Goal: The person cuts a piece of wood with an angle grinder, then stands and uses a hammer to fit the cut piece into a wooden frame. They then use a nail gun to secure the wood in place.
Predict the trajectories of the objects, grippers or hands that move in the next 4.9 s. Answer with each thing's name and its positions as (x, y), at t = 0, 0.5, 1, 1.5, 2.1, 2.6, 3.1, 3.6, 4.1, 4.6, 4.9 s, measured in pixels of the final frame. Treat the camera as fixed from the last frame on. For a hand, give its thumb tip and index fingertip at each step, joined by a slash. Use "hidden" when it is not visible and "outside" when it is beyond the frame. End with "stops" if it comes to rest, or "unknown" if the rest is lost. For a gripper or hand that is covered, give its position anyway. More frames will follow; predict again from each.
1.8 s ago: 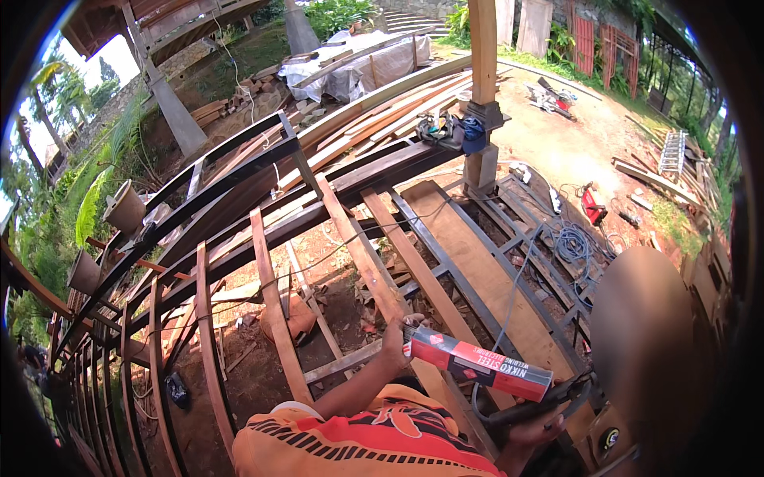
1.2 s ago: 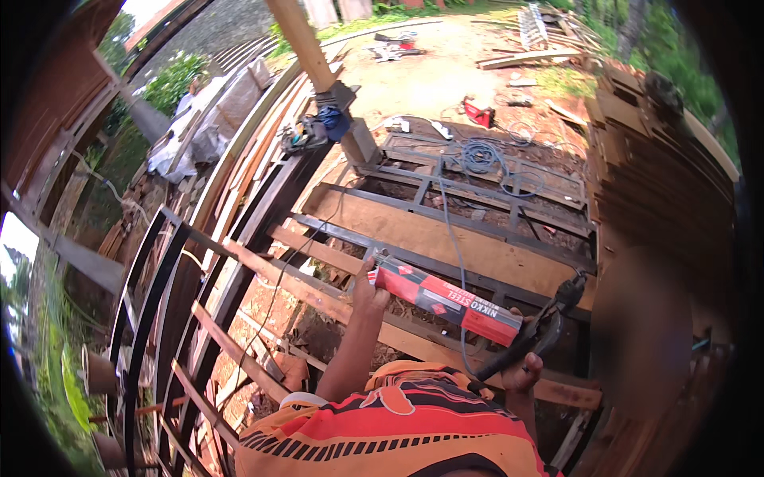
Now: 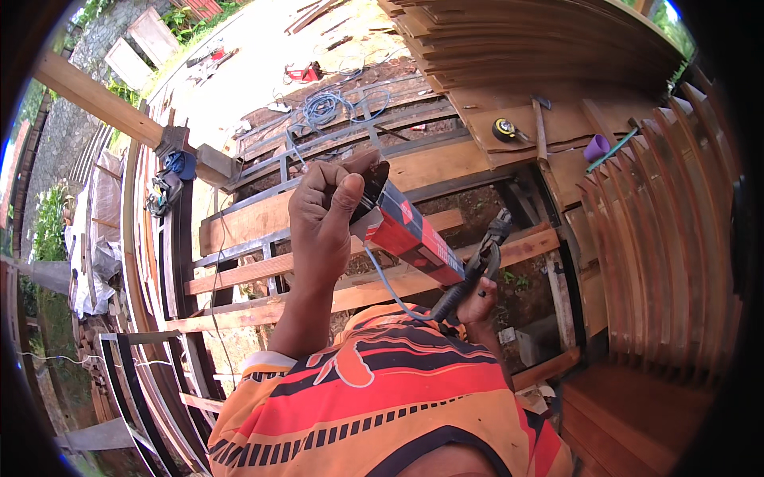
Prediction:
red and black welding electrode box: (406, 233) (448, 235) (458, 241) (465, 274) (428, 326) (426, 324) (473, 247) (526, 68) (520, 109) stops
black electrode holder with blue cable: (480, 262) (506, 266) (512, 273) (513, 279) (518, 265) (514, 267) (524, 274) (531, 326) (540, 328) (541, 372) (542, 356)
thin gray welding rod: hidden hidden hidden hidden (212, 295) (490, 286) hidden hidden hidden (438, 247) (472, 281)
left hand: (346, 174)/(352, 185) (441, 170)/(438, 181) (443, 205)/(438, 195) (577, 326)/(559, 307) unknown
right hand: (487, 280)/(465, 258) (511, 284)/(490, 262) (518, 289)/(497, 268) (526, 306)/(502, 279) (530, 308)/(500, 275) (518, 306)/(492, 275) (527, 295)/(511, 273) (530, 335)/(522, 321) (511, 328)/(523, 328) (517, 373)/(543, 380) (516, 358)/(541, 369)

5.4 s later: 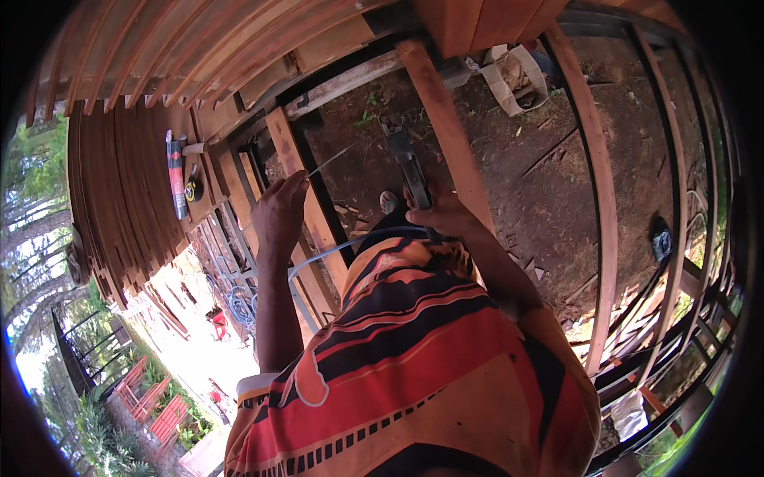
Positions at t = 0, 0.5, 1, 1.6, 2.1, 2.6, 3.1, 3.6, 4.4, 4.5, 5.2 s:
black electrode holder with blue cable: (407, 165) (404, 172) (401, 178) (527, 183) (632, 62) (396, 119) (397, 92) (394, 88) (373, 79) (368, 77) (384, 62)
thin gray welding rod: (298, 180) (298, 192) (294, 196) (411, 92) outside hidden hidden hidden (364, 118) (366, 118) (387, 109)
left hand: (305, 185)/(303, 173) (317, 182)/(314, 170) (317, 185)/(314, 172) (324, 206)/(295, 184) (388, 299)/(384, 290) (371, 235)/(362, 226) (335, 203)/(319, 199) (347, 200)/(330, 198) (322, 193)/(308, 203) stops
right hand: (407, 216)/(408, 177) (410, 227)/(402, 178) (407, 232)/(400, 181) (502, 224)/(526, 171) (557, 177)/(641, 14) (443, 140)/(363, 102) (441, 97)/(370, 80) (436, 87)/(372, 81) (415, 81)/(344, 68) (412, 83)/(343, 68) (425, 57)/(360, 54)

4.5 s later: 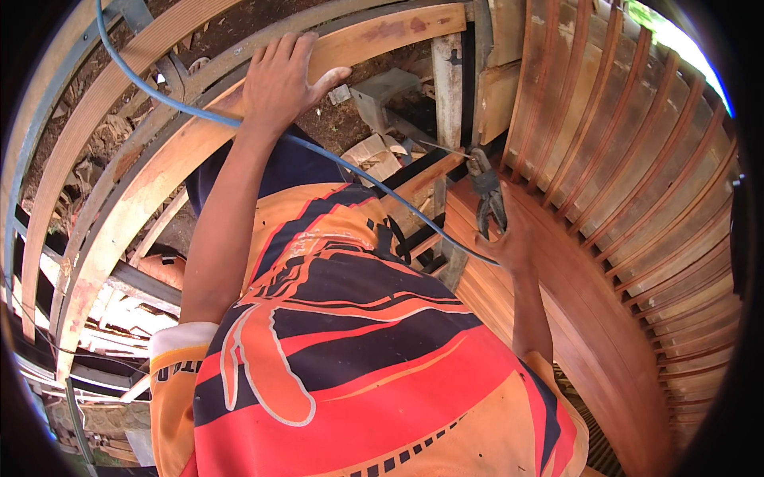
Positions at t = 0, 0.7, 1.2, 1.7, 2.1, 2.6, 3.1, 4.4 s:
thin gray welding rod: (432, 145) (428, 154) (431, 164) hidden hidden hidden hidden hidden
left hand: (345, 73)/(313, 36) (348, 68)/(315, 39) (352, 69)/(317, 39) (348, 65)/(317, 37) (351, 65)/(325, 42) (304, 40)/(272, 49) (241, 33)/(217, 50) (306, 11)/(272, 22)
right hand: (478, 235)/(504, 181) (484, 231)/(499, 180) (485, 235)/(498, 184) (479, 226)/(496, 181) (432, 171)/(450, 124) (450, 198)/(480, 160) (460, 218)/(501, 175) (487, 225)/(501, 169)

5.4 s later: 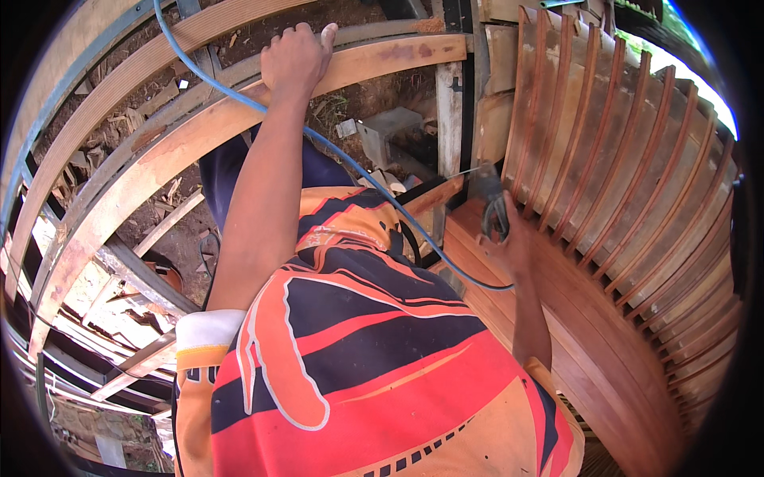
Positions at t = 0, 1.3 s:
black electrode holder with blue cable: (492, 205) (476, 203)

